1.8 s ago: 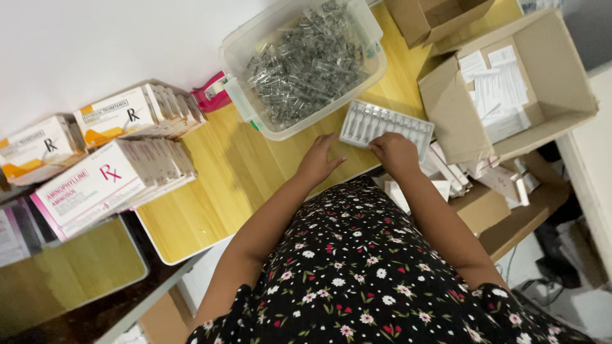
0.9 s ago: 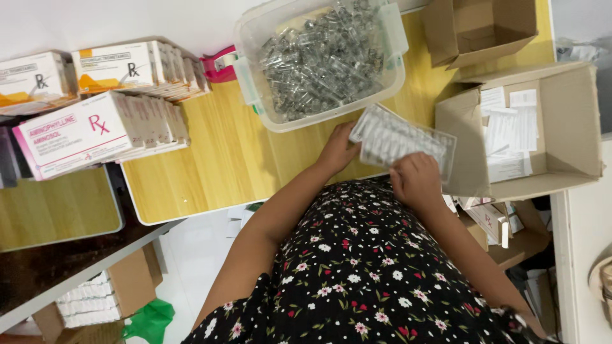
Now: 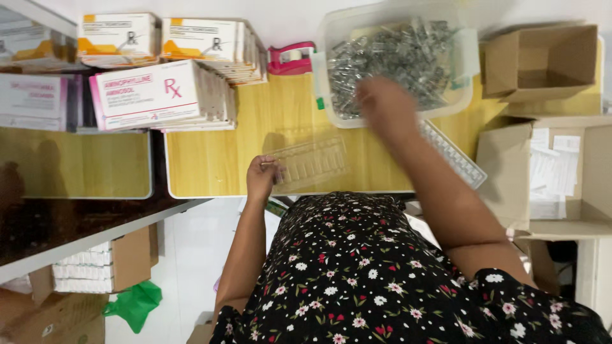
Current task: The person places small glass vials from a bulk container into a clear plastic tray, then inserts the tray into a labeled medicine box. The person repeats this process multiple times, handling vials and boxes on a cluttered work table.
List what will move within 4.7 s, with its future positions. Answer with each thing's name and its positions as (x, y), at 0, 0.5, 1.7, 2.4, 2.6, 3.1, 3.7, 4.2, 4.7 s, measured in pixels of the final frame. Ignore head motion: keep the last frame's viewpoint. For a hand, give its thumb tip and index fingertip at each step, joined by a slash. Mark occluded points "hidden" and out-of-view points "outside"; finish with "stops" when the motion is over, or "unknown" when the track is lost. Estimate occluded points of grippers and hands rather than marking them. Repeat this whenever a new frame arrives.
small glass vial: hidden hidden (264, 161) (273, 155) (273, 154) (275, 153) (280, 151) hidden hidden
small glass vial: hidden hidden hidden hidden hidden hidden (418, 63) (285, 158) (280, 159)
left hand: (275, 165)/(274, 159) (270, 158)/(268, 149) (272, 166)/(263, 154) (280, 161)/(271, 150) (281, 161)/(272, 151) (281, 161)/(271, 157) (281, 157)/(269, 152) (290, 172)/(278, 156) (285, 162)/(279, 158)
right hand: (359, 104)/(360, 100) (374, 96)/(382, 89) (292, 154)/(295, 140) (418, 98)/(417, 91) (427, 99)/(436, 86) (432, 102)/(436, 89) (430, 80)/(429, 76) (297, 139)/(304, 137) (300, 145)/(303, 129)

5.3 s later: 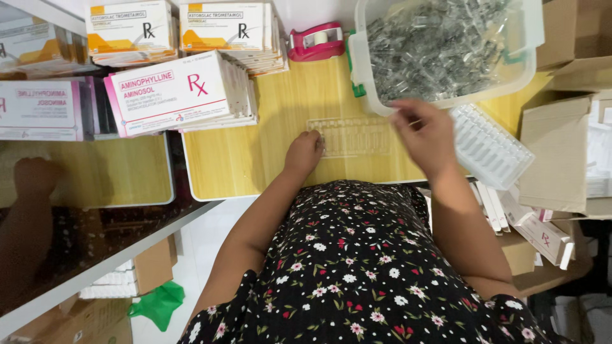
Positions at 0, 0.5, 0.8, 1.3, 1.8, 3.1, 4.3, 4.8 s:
clear plastic vial tray: (348, 137) (348, 137) (348, 137) (348, 137) (347, 138) (331, 139) stops
small glass vial: hidden hidden hidden (364, 110) (327, 141) hidden hidden hidden
small glass vial: hidden hidden hidden hidden hidden (510, 51) (362, 138) (306, 144)
left hand: (324, 144)/(318, 141) (321, 143)/(320, 133) (320, 144)/(320, 133) (319, 128)/(320, 119) (328, 128)/(327, 125) (330, 162)/(327, 132) (332, 170)/(316, 145) (315, 146)/(307, 139)
right hand: (397, 114)/(398, 102) (449, 63)/(450, 48) (432, 74)/(440, 62) (368, 125)/(377, 111) (351, 153)/(357, 135) (505, 70)/(518, 62) (385, 130)/(387, 126) (339, 144)/(343, 132)

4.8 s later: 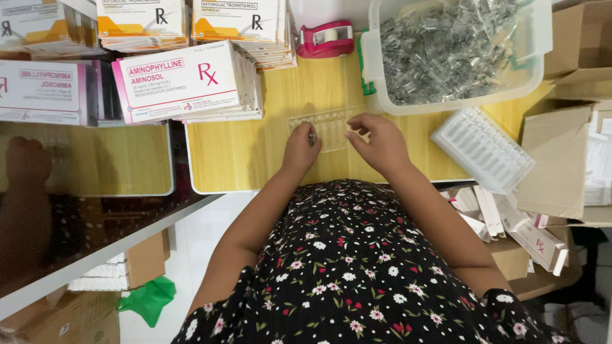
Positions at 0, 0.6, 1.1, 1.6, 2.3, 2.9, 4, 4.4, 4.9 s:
small glass vial: hidden hidden hidden (484, 7) (361, 93) (319, 127) (329, 125) stops
left hand: (320, 139)/(313, 132) (321, 128)/(315, 125) (318, 130)/(313, 114) (318, 133)/(309, 111) (318, 123)/(311, 103) (324, 133)/(319, 120) (331, 155)/(325, 125) (335, 154)/(328, 122) (335, 149)/(319, 119)
right hand: (347, 136)/(351, 125) (362, 154)/(364, 143) (457, 34)/(456, 18) (483, 32)/(495, 15) (387, 84)/(389, 75) (371, 95)/(373, 82) (390, 95)/(391, 90) (394, 93)/(395, 85) (495, 33)/(507, 15)

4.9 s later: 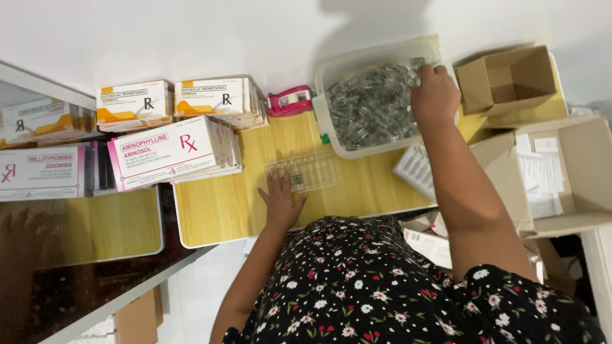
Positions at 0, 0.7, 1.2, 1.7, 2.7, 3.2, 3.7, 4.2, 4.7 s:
clear plastic vial tray: (302, 174) (302, 174) (302, 174) (302, 174) (302, 174) (302, 174) (302, 174) (302, 174) (293, 182)
small glass vial: hidden (398, 101) (305, 165) (291, 176) (296, 183) (298, 185) (295, 183) (293, 182) (291, 181)
small glass vial: hidden hidden hidden hidden hidden (427, 70) (331, 156) (308, 182) (307, 182)
left hand: (306, 196)/(288, 171) (295, 192)/(280, 174) (308, 181)/(300, 161) (296, 183)/(288, 174) (295, 186)/(293, 181) (300, 189)/(297, 183) (315, 169)/(310, 149) (310, 180)/(305, 170) (300, 215)/(289, 189)
right hand: (416, 88)/(421, 74) (404, 109)/(409, 103) (318, 182)/(322, 170) (307, 198)/(314, 179) (436, 92)/(438, 80) (433, 81)/(436, 70) (351, 165)/(347, 168) (314, 193)/(313, 187) (305, 189)/(313, 179)

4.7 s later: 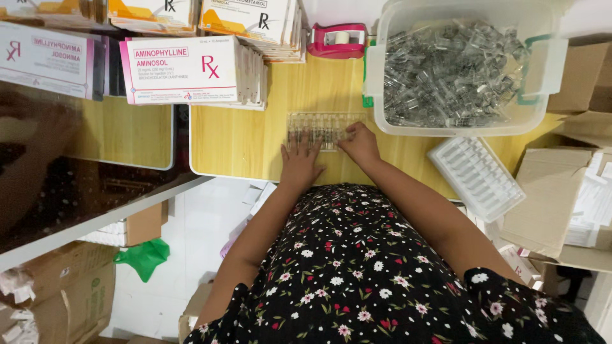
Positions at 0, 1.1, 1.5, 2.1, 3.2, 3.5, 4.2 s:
small glass vial: hidden hidden hidden (361, 144) (338, 126) (337, 126) (345, 133)
left hand: (324, 168)/(320, 138) (336, 171)/(340, 134) (333, 169)/(339, 134) (323, 147)/(324, 132) (328, 176)/(326, 142) (326, 176)/(332, 144) (331, 180)/(337, 146)
right hand: (337, 142)/(348, 134) (521, 62)/(538, 45) (518, 63)/(528, 53) (387, 137)/(385, 130) (332, 135)/(343, 119) (335, 134)/(342, 130) (420, 69)/(421, 57)

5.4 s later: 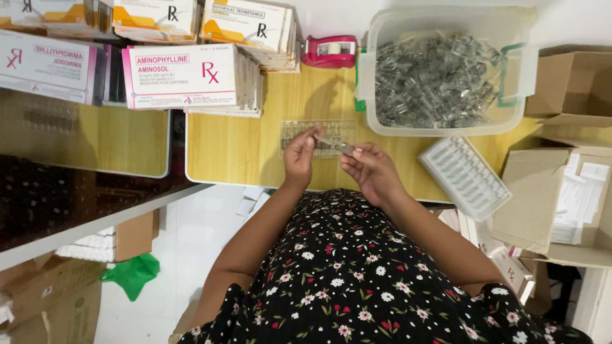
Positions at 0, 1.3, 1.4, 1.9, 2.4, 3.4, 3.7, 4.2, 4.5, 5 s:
clear plastic vial tray: (318, 139) (318, 141) (319, 141) (320, 139) (320, 139) (316, 143) (319, 145) (318, 146) (321, 147) (329, 146)
left hand: (315, 141)/(321, 131) (327, 171)/(336, 147) (326, 171)/(337, 147) (325, 172)/(336, 150) (323, 175)/(337, 146) (326, 180)/(334, 150) (327, 182)/(336, 150) (326, 182)/(338, 149) (326, 182)/(342, 153) (333, 187)/(342, 154)
right hand: (358, 151)/(360, 146) (341, 152)/(352, 147) (342, 151)/(352, 148) (353, 163)/(348, 150) (417, 84)/(441, 65) (356, 162)/(357, 160) (361, 154)/(364, 153) (352, 156)/(360, 157) (355, 160)/(355, 150) (377, 172)/(378, 164)

